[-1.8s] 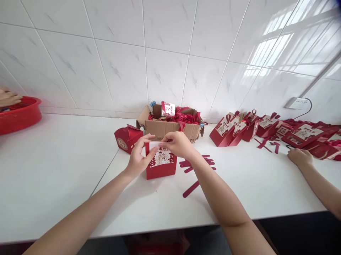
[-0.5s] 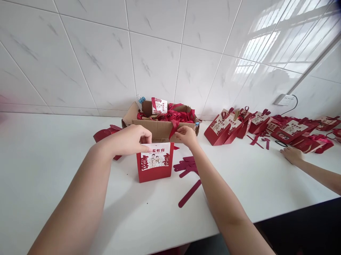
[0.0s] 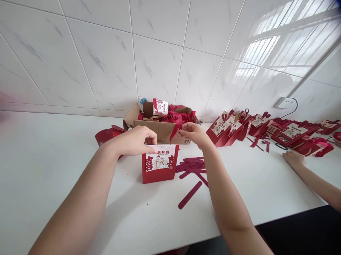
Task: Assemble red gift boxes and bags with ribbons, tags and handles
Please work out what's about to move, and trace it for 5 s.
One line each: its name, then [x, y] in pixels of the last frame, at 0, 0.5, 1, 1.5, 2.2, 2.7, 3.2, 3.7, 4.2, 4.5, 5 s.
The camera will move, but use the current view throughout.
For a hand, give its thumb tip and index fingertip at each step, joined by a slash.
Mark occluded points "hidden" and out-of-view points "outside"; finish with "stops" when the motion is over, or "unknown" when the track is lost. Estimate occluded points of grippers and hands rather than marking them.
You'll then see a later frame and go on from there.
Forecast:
red gift box with white picture tag: [159, 164] [167, 169] [164, 168] [165, 171] [163, 176] [177, 177] [176, 177] [176, 178] [177, 178] [173, 178] [174, 176]
dark red handle strap: hidden [171, 132] [201, 143] [161, 132] [171, 121] [190, 132] [188, 135] [187, 127] [179, 117] [165, 125] [163, 147]
left hand: [157, 151]/[152, 151] [165, 157]/[161, 155] [165, 158]/[159, 154] [168, 160]/[161, 150] [169, 159]/[168, 136] [170, 137]/[173, 140] [167, 141]/[167, 147] [163, 137]/[164, 146] [170, 137]/[168, 142] [160, 126]/[160, 131] [164, 129]/[164, 134]
right hand: [179, 131]/[181, 131] [168, 135]/[170, 135] [185, 147]/[186, 150] [166, 137]/[163, 139] [165, 133]/[165, 132] [172, 141]/[174, 139] [167, 144]/[173, 145] [170, 138]/[172, 138] [173, 136]/[174, 133] [169, 128]/[171, 127] [168, 128]/[168, 129]

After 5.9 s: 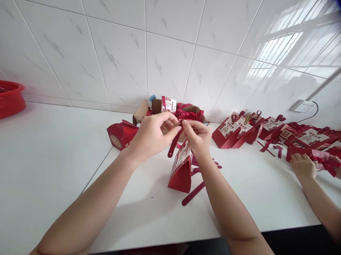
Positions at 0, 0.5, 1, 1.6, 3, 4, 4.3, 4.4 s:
red gift box with white picture tag: [181, 169] [189, 171] [190, 170] [187, 168] [173, 164] stops
dark red handle strap: [175, 141] [177, 134] [171, 136] [174, 133] [185, 124] [183, 165] stops
left hand: [181, 128]/[179, 128] [176, 127]/[177, 131] [175, 128]/[176, 132] [173, 128]/[176, 132] [171, 151]/[167, 148] stops
right hand: [183, 122]/[180, 126] [179, 129]/[174, 121] [178, 133]/[178, 129] [177, 132]/[176, 132] [195, 114]/[193, 113] [186, 163]/[182, 163] [184, 163]/[180, 162] [183, 162]/[179, 161]

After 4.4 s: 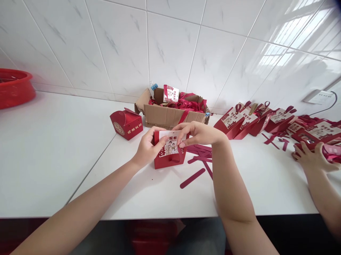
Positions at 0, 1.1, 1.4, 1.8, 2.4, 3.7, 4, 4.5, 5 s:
red gift box with white picture tag: [170, 150] [168, 151] [168, 152] [168, 151] [167, 151] [165, 152] [165, 156] stops
dark red handle strap: [179, 149] [175, 145] [174, 145] [173, 148] [172, 144] [159, 124] [166, 124] [164, 138] [162, 139]
left hand: [169, 138]/[165, 134] [168, 141]/[163, 139] [168, 141]/[163, 139] [168, 140]/[163, 139] [174, 144]/[161, 139] unknown
right hand: [180, 147]/[176, 146] [177, 138]/[175, 138] [179, 138]/[175, 139] [175, 137]/[173, 140] [175, 134]/[173, 136] [169, 136]/[172, 133] [171, 144]/[176, 138] [171, 149]/[176, 147] [170, 150]/[175, 148]

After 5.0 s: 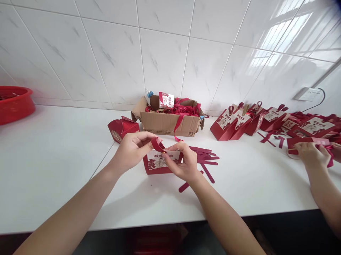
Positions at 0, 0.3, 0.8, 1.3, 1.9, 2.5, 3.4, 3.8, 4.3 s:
red gift box with white picture tag: [160, 160] [160, 160] [160, 162] [159, 163] [158, 162] [158, 154] stops
dark red handle strap: [157, 145] [156, 145] [157, 150] [157, 149] [156, 148] [153, 150] [155, 155] [155, 158] [156, 159]
left hand: [161, 142]/[163, 143] [160, 144]/[161, 145] [158, 150]/[162, 149] [157, 151]/[163, 150] [157, 150]/[162, 150] [157, 150]/[161, 150] [157, 154]/[160, 154] stops
right hand: [165, 155]/[170, 153] [165, 154]/[170, 151] [165, 153]/[168, 152] [166, 153]/[167, 153] [167, 154]/[167, 155] [168, 154]/[164, 157] [163, 156]/[163, 153] [163, 157]/[161, 153] [164, 159]/[160, 156]

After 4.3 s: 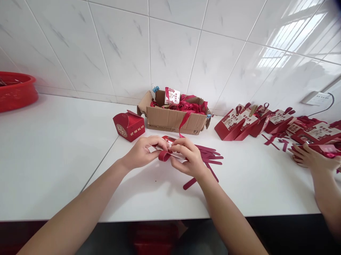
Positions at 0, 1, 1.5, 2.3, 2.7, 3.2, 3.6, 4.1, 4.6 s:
red gift box with white picture tag: [167, 150] [167, 148] [169, 149] [168, 151] [171, 148] [171, 149] [176, 147] [220, 127] [219, 131]
dark red handle strap: [164, 155] [166, 153] [168, 155] [167, 158] [170, 152] [173, 154] [193, 133] [244, 110] [232, 113]
left hand: [166, 152]/[167, 152] [167, 149]/[169, 148] [167, 149]/[172, 148] [165, 149]/[174, 151] [168, 149]/[167, 142] [168, 149]/[168, 143] [170, 148]/[162, 125] [170, 147]/[164, 132] [170, 148]/[164, 133]
right hand: [172, 156]/[169, 152] [174, 153]/[168, 151] [177, 151]/[169, 151] [177, 150]/[168, 152] [175, 153]/[171, 147] [177, 150]/[171, 150] [188, 137]/[189, 136] [238, 114]/[242, 114] [222, 129]/[235, 125]

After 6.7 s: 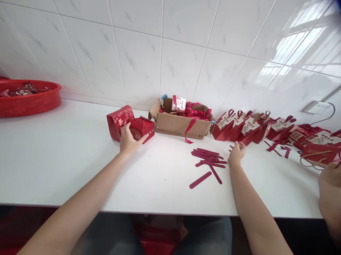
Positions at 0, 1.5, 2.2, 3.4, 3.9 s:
red floral gift box: hidden [109, 121] [169, 149] [170, 148] [175, 147]
dark red handle strap: hidden hidden [189, 107] [194, 99] [201, 105]
right hand: [236, 142]/[238, 142] [234, 140]/[236, 139] [188, 109]/[185, 106] [202, 103]/[200, 105] [210, 108]/[206, 112]

